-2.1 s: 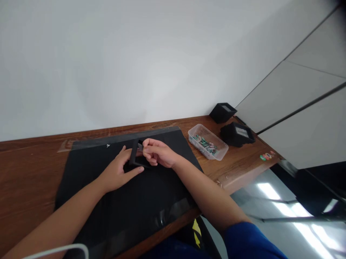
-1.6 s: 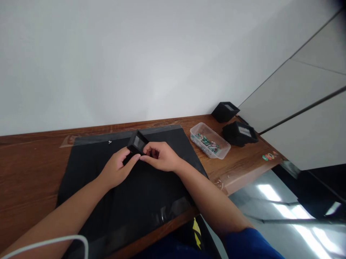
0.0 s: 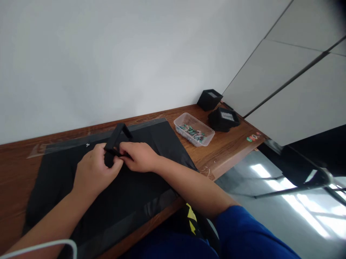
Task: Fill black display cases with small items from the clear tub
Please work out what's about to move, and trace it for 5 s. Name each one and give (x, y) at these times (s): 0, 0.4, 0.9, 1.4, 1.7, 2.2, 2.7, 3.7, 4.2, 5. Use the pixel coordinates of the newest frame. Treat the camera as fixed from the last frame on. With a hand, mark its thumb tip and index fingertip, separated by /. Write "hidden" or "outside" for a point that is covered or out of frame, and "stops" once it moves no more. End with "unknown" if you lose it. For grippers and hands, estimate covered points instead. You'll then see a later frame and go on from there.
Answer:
black hinged display case: (118, 142) (119, 142) (117, 142) (116, 150) (117, 164) (117, 165) (121, 164) (125, 174) (122, 178) (121, 181)
left hand: (116, 156)/(111, 149) (116, 157)/(112, 150) (118, 157)/(115, 156) (117, 159)/(113, 174) (115, 162)/(105, 180) (113, 161)/(105, 181) (134, 178)/(114, 140) (133, 209)/(124, 169) (128, 202)/(120, 172) (111, 175)/(119, 171)
right hand: (120, 158)/(123, 157) (121, 159)/(125, 158) (120, 161)/(127, 158) (116, 159)/(131, 162) (110, 166)/(130, 169) (110, 166)/(128, 170) (115, 161)/(131, 167) (123, 172)/(132, 169) (119, 173)/(128, 169) (113, 174)/(122, 172)

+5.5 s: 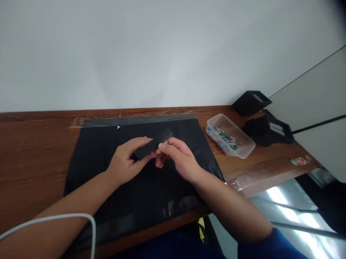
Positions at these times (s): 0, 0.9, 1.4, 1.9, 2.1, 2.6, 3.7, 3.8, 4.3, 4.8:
black hinged display case: (153, 145) (151, 142) (149, 144) (153, 142) (157, 145) (160, 143) (165, 148) (163, 150) (161, 155) (163, 155)
left hand: (153, 154)/(156, 144) (153, 150)/(145, 126) (154, 154)/(147, 128) (147, 154)/(147, 130) (149, 158)/(148, 141) (150, 155)/(150, 141) (155, 161)/(154, 156) (155, 157)/(152, 155) (156, 156)/(148, 156) (155, 154)/(146, 158)
right hand: (158, 143)/(162, 155) (152, 158)/(160, 162) (155, 162)/(156, 150) (169, 141)/(165, 134) (169, 136)/(169, 132) (172, 128)/(172, 126) (163, 137)/(175, 143) (162, 142)/(172, 147) (163, 138)/(165, 137) (165, 136)/(169, 135)

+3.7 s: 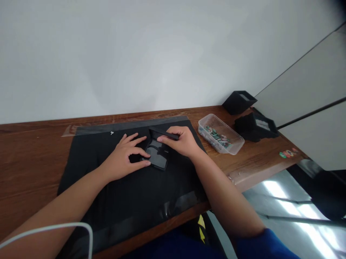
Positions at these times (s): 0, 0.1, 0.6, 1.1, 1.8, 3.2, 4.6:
black hinged display case: (159, 149) (157, 151) (156, 157) (157, 156) (156, 153) (155, 152) (156, 155)
left hand: (150, 163)/(149, 157) (149, 159)/(146, 157) (151, 158)/(143, 158) (149, 155)/(141, 160) (146, 152)/(138, 158) (144, 151)/(138, 157) (144, 149)/(139, 145)
right hand: (155, 138)/(168, 144) (154, 143)/(165, 147) (155, 140)/(158, 138) (157, 137)/(161, 136) (163, 130)/(164, 131) (162, 130)/(164, 130) (205, 133)/(206, 129)

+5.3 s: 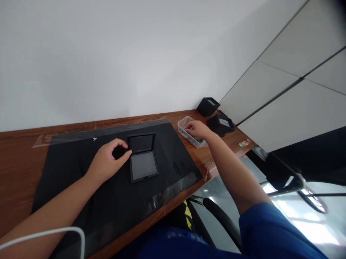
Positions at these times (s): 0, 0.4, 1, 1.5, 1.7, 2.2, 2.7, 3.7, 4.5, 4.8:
small pink fake nail: hidden hidden hidden (144, 143) (136, 152) (135, 152) (135, 152) hidden (132, 152) (134, 153)
small silvery glitter fake nail: hidden hidden hidden (144, 143) (135, 151) (134, 152) (133, 151) (127, 152) (122, 149) (126, 151)
left hand: (131, 150)/(126, 149) (129, 149)/(123, 147) (134, 150)/(126, 139) (136, 156)/(128, 147) (136, 156)/(132, 146) (135, 156)/(133, 151) (132, 155)/(132, 155) (134, 154)/(129, 155) (131, 150)/(126, 150) (134, 152)/(129, 153)
right hand: (186, 130)/(186, 131) (193, 129)/(193, 128) (186, 119)/(190, 119) (144, 138)/(149, 137) (135, 150)/(142, 146) (133, 154)/(141, 148) (133, 148)/(140, 146) (139, 144)/(142, 143) (135, 155)/(135, 142) (133, 158)/(129, 150)

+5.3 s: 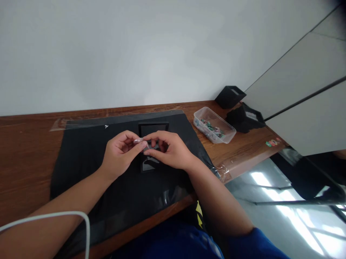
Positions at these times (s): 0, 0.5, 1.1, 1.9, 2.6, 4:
small pink fake nail: (149, 146) (151, 141) (159, 148) (153, 151) hidden (160, 149)
small silvery glitter fake nail: (137, 141) (127, 131) (136, 140) (145, 146) hidden hidden
left hand: (148, 144)/(141, 145) (139, 133)/(138, 138) (142, 142)/(139, 155) (148, 148)/(141, 158) (146, 146)/(141, 152) (149, 146)/(151, 145)
right hand: (143, 153)/(142, 141) (147, 150)/(149, 138) (160, 155)/(159, 146) (157, 155)/(151, 150) (155, 153)/(152, 151) (161, 145)/(158, 144)

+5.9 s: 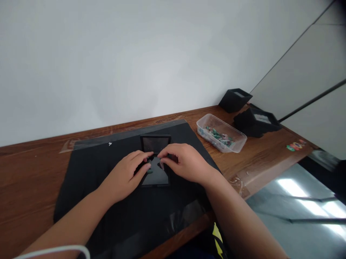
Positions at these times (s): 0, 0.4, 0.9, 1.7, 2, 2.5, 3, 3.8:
small silvery glitter fake nail: hidden hidden hidden (149, 164) (149, 164) (149, 164) (152, 168) (159, 166)
left hand: (149, 164)/(154, 154) (150, 170)/(153, 159) (151, 170)/(154, 172) (147, 162)/(150, 161) (146, 162)/(150, 162) (146, 161)/(149, 161) (148, 165)/(152, 167) (154, 165)/(159, 168)
right hand: (163, 159)/(159, 159) (164, 159)/(159, 158) (165, 159)/(159, 157) (166, 163)/(159, 160) (172, 164)/(165, 160) (171, 163)/(166, 159) (153, 170)/(153, 170) (171, 159)/(167, 160)

